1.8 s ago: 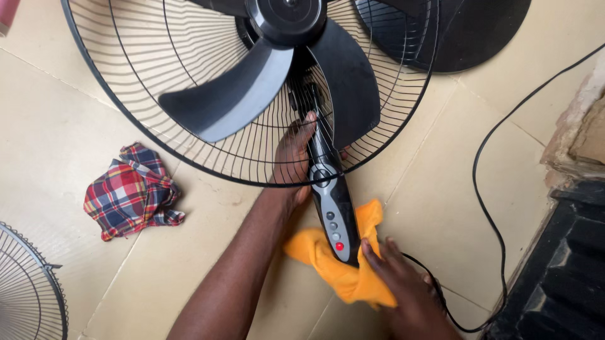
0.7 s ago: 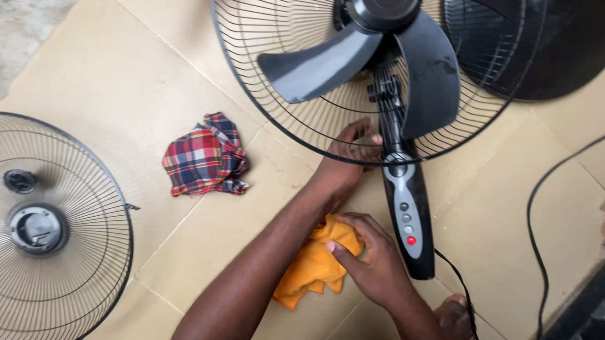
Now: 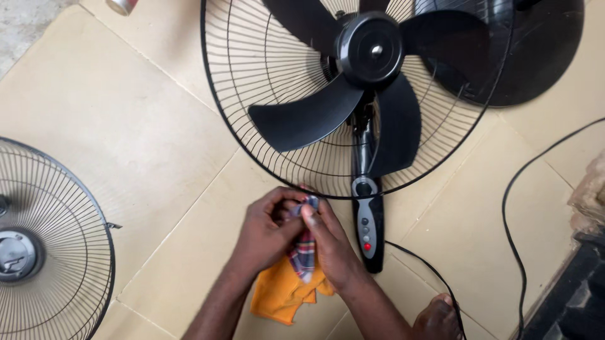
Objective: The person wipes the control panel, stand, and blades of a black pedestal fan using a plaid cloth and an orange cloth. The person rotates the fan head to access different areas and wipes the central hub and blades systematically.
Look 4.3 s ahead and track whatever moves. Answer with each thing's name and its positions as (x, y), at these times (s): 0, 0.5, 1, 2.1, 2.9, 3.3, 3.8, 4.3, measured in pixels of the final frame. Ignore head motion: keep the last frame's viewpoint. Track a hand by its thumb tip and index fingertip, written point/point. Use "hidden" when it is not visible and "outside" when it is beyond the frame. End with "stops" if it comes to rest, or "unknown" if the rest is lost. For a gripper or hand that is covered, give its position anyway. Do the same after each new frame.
red and navy plaid cloth: (302, 236) (389, 255) (447, 238) (374, 202) (372, 153) (381, 223) (388, 191) (385, 192)
left hand: (300, 219)/(303, 204) (351, 234)/(335, 211) (365, 181)/(353, 169) (367, 161)/(371, 160) (369, 154)/(381, 153) (371, 150)/(382, 162) stops
right hand: (310, 206)/(297, 191) (456, 241)/(432, 237) (520, 240)/(481, 220) (378, 236)/(381, 204) (386, 171)/(395, 142) (384, 250)/(390, 214) (382, 222)/(390, 189) (380, 208)/(404, 190)

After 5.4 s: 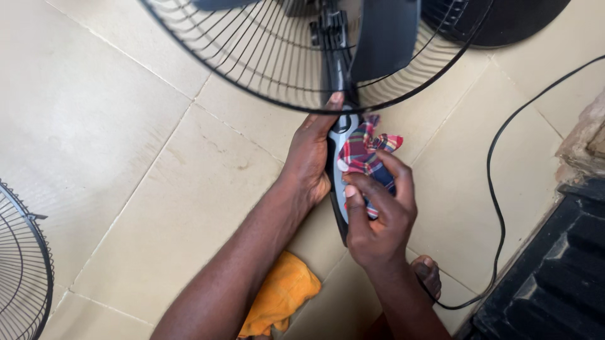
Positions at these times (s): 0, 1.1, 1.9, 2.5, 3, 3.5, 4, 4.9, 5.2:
black fan head with control column: (326, 38) (327, 36) (339, 25) (334, 37) (348, 43) (346, 46) (339, 46) (345, 43) (336, 20)
red and navy plaid cloth: (369, 159) (352, 171) (345, 57) (345, 178) (347, 214) (348, 207) (358, 177) (409, 198) (477, 132)
left hand: (336, 97)/(356, 114) (333, 102)/(349, 114) (338, 105)/(344, 114) (331, 99)/(347, 109) (332, 104)/(345, 107) (335, 99)/(346, 109) (328, 94)/(349, 105) (336, 94)/(358, 106) (334, 86)/(355, 100)
right hand: (354, 187)/(349, 171) (341, 209)/(353, 166) (339, 93)/(338, 74) (340, 201)/(360, 152) (329, 225)/(369, 181) (337, 233)/(366, 173) (356, 189)/(367, 159) (416, 193)/(410, 180) (493, 168)/(495, 108)

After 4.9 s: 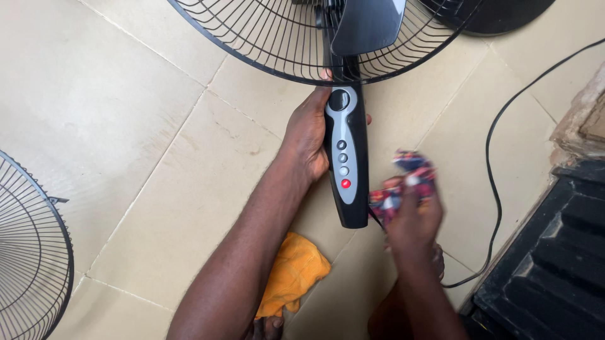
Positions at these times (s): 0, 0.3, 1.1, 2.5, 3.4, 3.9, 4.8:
black fan head with control column: (336, 30) (326, 8) outside (319, 11) (315, 16) (329, 19) (331, 21)
orange cloth: (291, 273) (291, 273) (291, 273) (328, 168) (337, 89) (334, 146) (319, 202)
red and navy plaid cloth: (405, 187) (463, 111) (162, 80) stops
left hand: (328, 81)/(350, 92) (326, 73)/(347, 86) (330, 68)/(346, 90) (318, 85)/(338, 93) (317, 84)/(344, 89) (313, 93)/(353, 105) (309, 76)/(336, 96)
right hand: (409, 179)/(404, 167) (466, 136)/(469, 79) (308, 238)/(305, 233) (334, 147)/(352, 137) (354, 53)/(344, 47) (325, 119)/(358, 98) (319, 199)/(358, 155)

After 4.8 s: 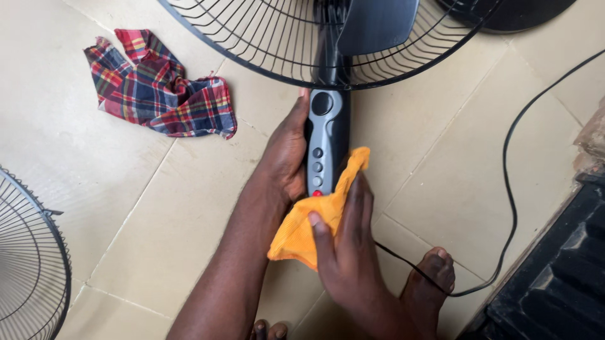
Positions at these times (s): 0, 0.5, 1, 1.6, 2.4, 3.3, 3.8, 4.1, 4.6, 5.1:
black fan head with control column: (329, 30) (326, 30) (336, 29) (334, 32) (334, 35) (333, 36) (333, 32) (336, 29) (328, 27) (327, 12)
orange cloth: (317, 217) (312, 135) (326, 137) (333, 178) (339, 198) (320, 66) (346, 195) (354, 163) (321, 223) (307, 63)
left hand: (306, 87)/(334, 107) (305, 90)/(336, 89) (310, 93)/(333, 90) (308, 85)/(332, 89) (311, 85)/(336, 93) (304, 116)/(356, 135) (305, 113)/(303, 117) (314, 134)/(331, 128) (308, 125)/(348, 136) (261, 139)/(331, 131)
right hand: (317, 215)/(358, 169) (316, 118)/(351, 74) (331, 101)/(360, 78) (321, 173)/(371, 126) (326, 222)/(340, 168) (353, 22)/(336, 24) (342, 188)/(355, 144) (364, 122)/(345, 121) (324, 226)/(355, 172) (295, 94)/(302, 54)

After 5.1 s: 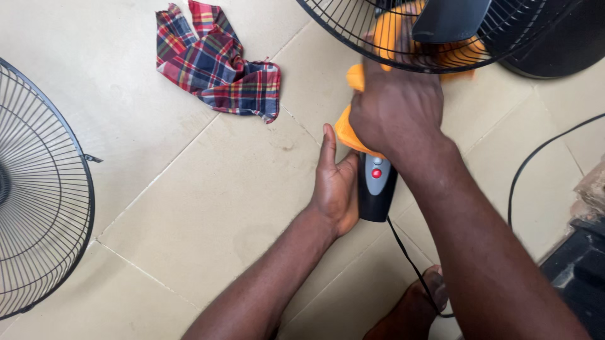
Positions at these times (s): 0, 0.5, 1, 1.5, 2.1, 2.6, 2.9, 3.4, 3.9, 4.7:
black fan head with control column: (406, 26) (417, 17) (423, 16) (434, 5) outside outside outside outside stops
orange cloth: (388, 66) (393, 109) (386, 136) (401, 87) (398, 189) (469, 219) (350, 228) (278, 224) (236, 193) (243, 168)
red and navy plaid cloth: (216, 66) (216, 66) (216, 66) (216, 66) (216, 66) (216, 66) (216, 66) (216, 66) (195, 70) (535, 178)
left hand: (322, 128)/(379, 136) (304, 125)/(396, 137) (343, 132)/(403, 142) (366, 125)/(401, 131) (395, 141)/(385, 132) (429, 184)/(379, 125) (375, 222)/(372, 162) (295, 275)/(292, 231) (226, 205)/(209, 253) (236, 159)/(241, 160)
right hand: (360, 94)/(373, 59) (351, 203)/(357, 186) (373, 199)/(408, 150) (439, 72)/(419, 64) (414, 198)/(402, 197) (582, 224)/(535, 202) (403, 184)/(384, 172) (232, 190)/(248, 167) (196, 106)/(175, 58) outside/(586, 163)

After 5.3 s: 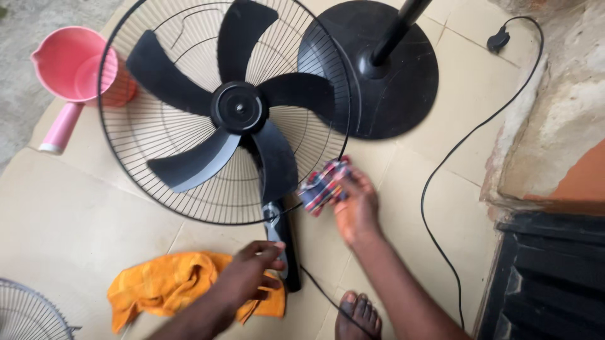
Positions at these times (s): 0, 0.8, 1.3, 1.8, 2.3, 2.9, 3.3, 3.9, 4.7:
black fan head with control column: (238, 121) (260, 105) (272, 95) (281, 103) (276, 108) (270, 97) (259, 101) (277, 102) (284, 116)
red and navy plaid cloth: (326, 186) (339, 176) (316, 203) (357, 166) (337, 197) (308, 213) (346, 122) (355, 171) (377, 152)
left hand: (281, 246)/(280, 250) (292, 206)/(297, 203) (293, 199)/(301, 195) (261, 206)/(272, 202) (291, 206)/(263, 206) (285, 197)/(258, 199) (267, 203)/(242, 206) (274, 210)/(225, 197) (224, 202)/(194, 170)
right hand: (340, 176)/(345, 163) (355, 148)/(349, 154) (342, 173)/(329, 173) (372, 138)/(362, 145) (356, 165)/(347, 172) (328, 188)/(316, 196) (358, 99)/(352, 107) (372, 141)/(364, 144) (383, 119)/(380, 131)

